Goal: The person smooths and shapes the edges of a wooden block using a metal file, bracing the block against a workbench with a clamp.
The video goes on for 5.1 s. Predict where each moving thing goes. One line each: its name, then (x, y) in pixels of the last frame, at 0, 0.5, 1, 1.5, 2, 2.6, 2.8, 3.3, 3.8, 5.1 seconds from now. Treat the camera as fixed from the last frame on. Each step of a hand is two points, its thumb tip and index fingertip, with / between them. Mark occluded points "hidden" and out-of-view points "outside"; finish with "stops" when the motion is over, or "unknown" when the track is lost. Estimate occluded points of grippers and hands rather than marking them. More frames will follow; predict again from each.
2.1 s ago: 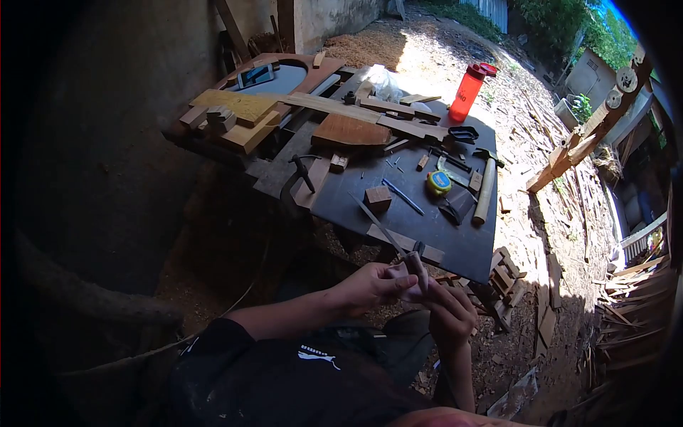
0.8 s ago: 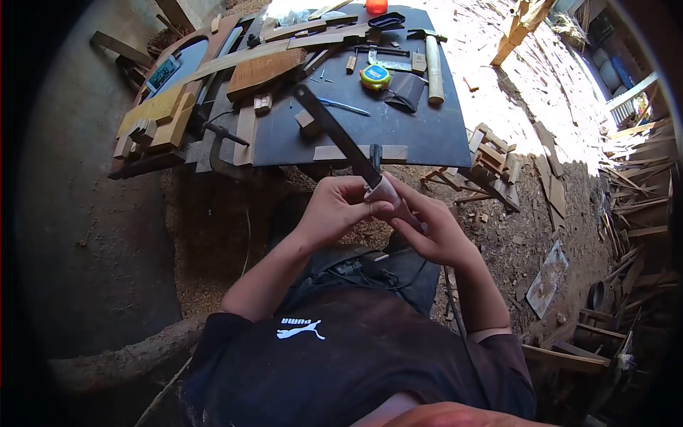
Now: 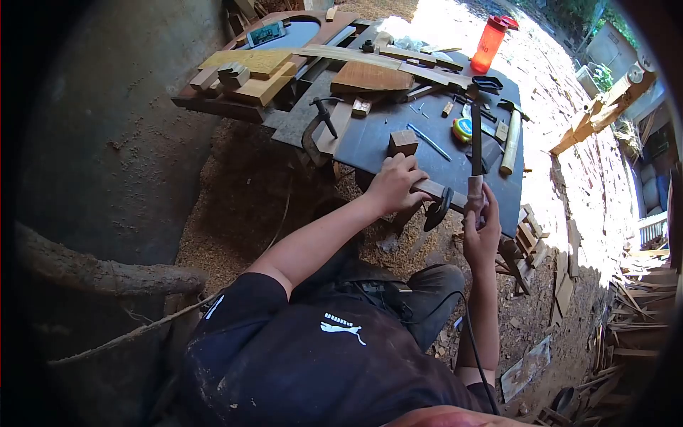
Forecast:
flat metal blade tool with cloth-wrapped handle: (476, 177) (475, 149) (475, 151) (481, 149) (475, 148) (471, 144) (471, 143) (473, 146) (475, 149) (456, 214)
left hand: (426, 197)/(424, 179) (426, 198)/(425, 179) (426, 198)/(426, 178) (423, 197)/(422, 177) (414, 195)/(418, 175) (417, 197)/(416, 177) (415, 196)/(415, 177) (428, 201)/(425, 179) (428, 200)/(424, 178) (438, 200)/(443, 184)
right hand: (474, 211)/(485, 185) (463, 178)/(479, 158) (462, 177)/(480, 157) (467, 176)/(483, 156) (466, 171)/(480, 150) (465, 173)/(477, 151) (463, 173)/(476, 152) (463, 175)/(477, 155) (462, 173)/(477, 156) (437, 260)/(463, 226)

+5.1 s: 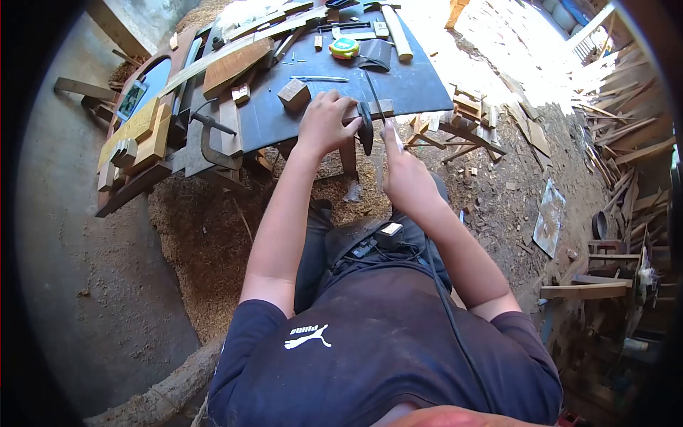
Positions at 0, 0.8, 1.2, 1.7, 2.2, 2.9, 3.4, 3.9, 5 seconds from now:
flat metal blade tool with cloth-wrapped handle: (384, 122) (394, 140) (394, 150) (385, 144) (373, 114) (378, 88) stops
black C-clamp: (366, 128) (366, 128) (366, 128) (366, 128) (366, 128) (362, 136) (360, 142) (351, 136) (356, 140)
left hand: (357, 119)/(352, 103) (357, 120)/(351, 106) (356, 120)/(352, 104) (354, 120)/(352, 103) (357, 120)/(356, 105) (366, 143)/(362, 122) (361, 133)/(361, 123) (352, 146)/(342, 135) (362, 135)/(369, 128)
right hand: (394, 171)/(395, 126) (396, 180)/(394, 132) (400, 189)/(400, 139) (398, 187)/(398, 139) (395, 158)/(397, 116) (333, 114)/(323, 103) (332, 101)/(326, 96) (332, 102)/(326, 98) (340, 111)/(332, 112)

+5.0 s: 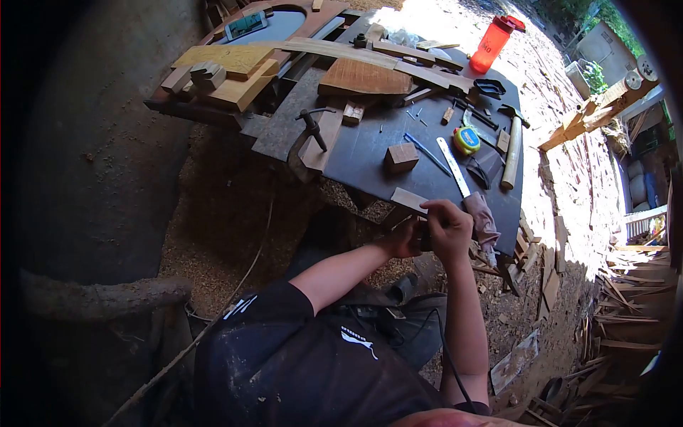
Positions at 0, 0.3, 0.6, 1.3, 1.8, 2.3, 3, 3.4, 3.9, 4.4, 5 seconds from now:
flat wooden strip: (418, 204) (418, 204) (418, 204) (418, 204) (418, 204) (450, 217) (451, 219) (453, 221) (447, 218) (457, 221) (491, 245)
black C-clamp: (424, 236) (422, 235) (424, 238) (439, 237) (451, 237) (451, 237) (451, 237) (451, 237) (451, 237) (440, 229) (473, 252)
left hand: (429, 229)/(437, 226) (427, 229)/(431, 227) (420, 226)/(422, 224) (428, 228)/(441, 231) (409, 241)/(403, 234) (444, 259)/(464, 216) (443, 258)/(468, 219) (444, 259)/(468, 218) (431, 236)/(449, 201) (442, 226)/(455, 211) (475, 247)/(490, 235)
right hand: (432, 209)/(426, 205) (428, 215)/(424, 210) (426, 214)/(424, 213) (433, 213)/(431, 208) (455, 220)/(460, 204) (460, 232)/(467, 212) (466, 235)/(468, 218) (471, 239)/(474, 222) (481, 242)/(486, 226) (429, 242)/(439, 231) (461, 257)/(463, 253)

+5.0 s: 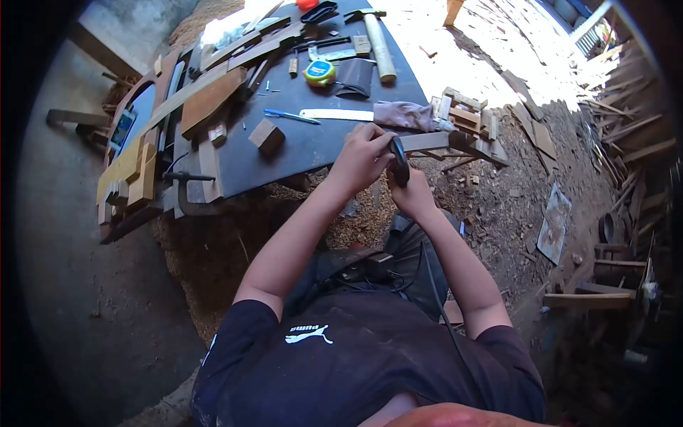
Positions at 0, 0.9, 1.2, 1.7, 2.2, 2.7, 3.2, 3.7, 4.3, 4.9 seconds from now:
flat wooden strip: (407, 143) (409, 137) (413, 137) (419, 138) (426, 140) (423, 138) (427, 138) (428, 138) (416, 139) (418, 142)
black C-clamp: (398, 161) (395, 153) (392, 156) (386, 157) (379, 156) (375, 157) (374, 155) (370, 156) (341, 138) (336, 142)
left hand: (388, 157)/(394, 136) (404, 172)/(401, 130) (390, 159)/(402, 133) (392, 159)/(407, 127) (408, 171)/(405, 138) (408, 171)/(404, 138) (408, 170)/(405, 137) (408, 168)/(404, 136) (398, 162)/(396, 132) (403, 167)/(402, 134)
right hand: (390, 174)/(391, 168) (390, 171)/(391, 161) (389, 174)/(388, 162) (389, 175)/(391, 167) (388, 181)/(398, 157) (383, 185)/(383, 158) (398, 161)/(384, 156) (390, 150)/(371, 155) (365, 144)/(361, 144) (358, 157)/(360, 154)

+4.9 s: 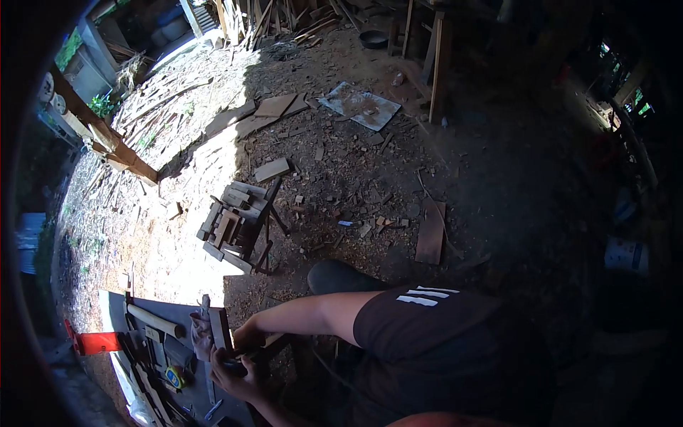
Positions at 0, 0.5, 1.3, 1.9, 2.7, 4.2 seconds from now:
left hand: (244, 358)/(218, 351) (240, 365)/(215, 374) (261, 343)/(234, 343) (254, 338)/(227, 335) (252, 334)/(225, 329) (252, 342)/(234, 339)
right hand: (249, 352)/(247, 347) (249, 328)/(248, 322) (237, 392)/(237, 391) (234, 389)/(232, 387) (232, 388)/(227, 384) (221, 385)/(217, 386)

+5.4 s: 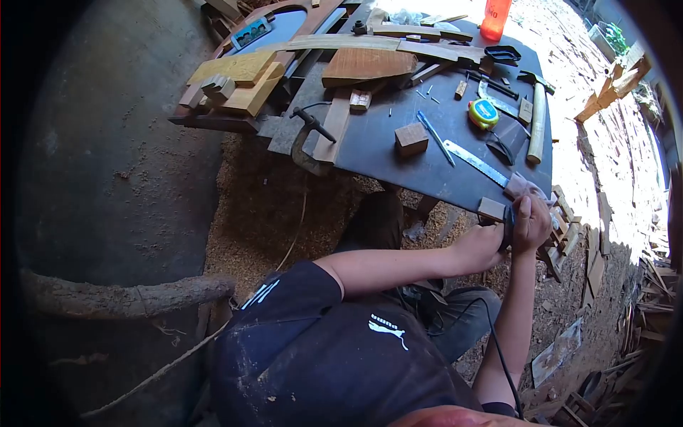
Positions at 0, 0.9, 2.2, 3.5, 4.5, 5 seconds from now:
flat metal blade tool with cloth-wrapped handle: (508, 185) (508, 185) (508, 185) (531, 286) (532, 266) (529, 299)
black C-clamp: (507, 228) (479, 224) hidden hidden hidden hidden
left hand: (500, 253)/(497, 236) (472, 237)/(483, 217) (482, 226)/(489, 218) (533, 236)/(535, 217) stops
right hand: (527, 198)/(519, 201) (479, 218)/(493, 237) (497, 210)/(497, 227) (520, 307)/(539, 282) (515, 295)/(536, 266) (517, 317)/(545, 291)

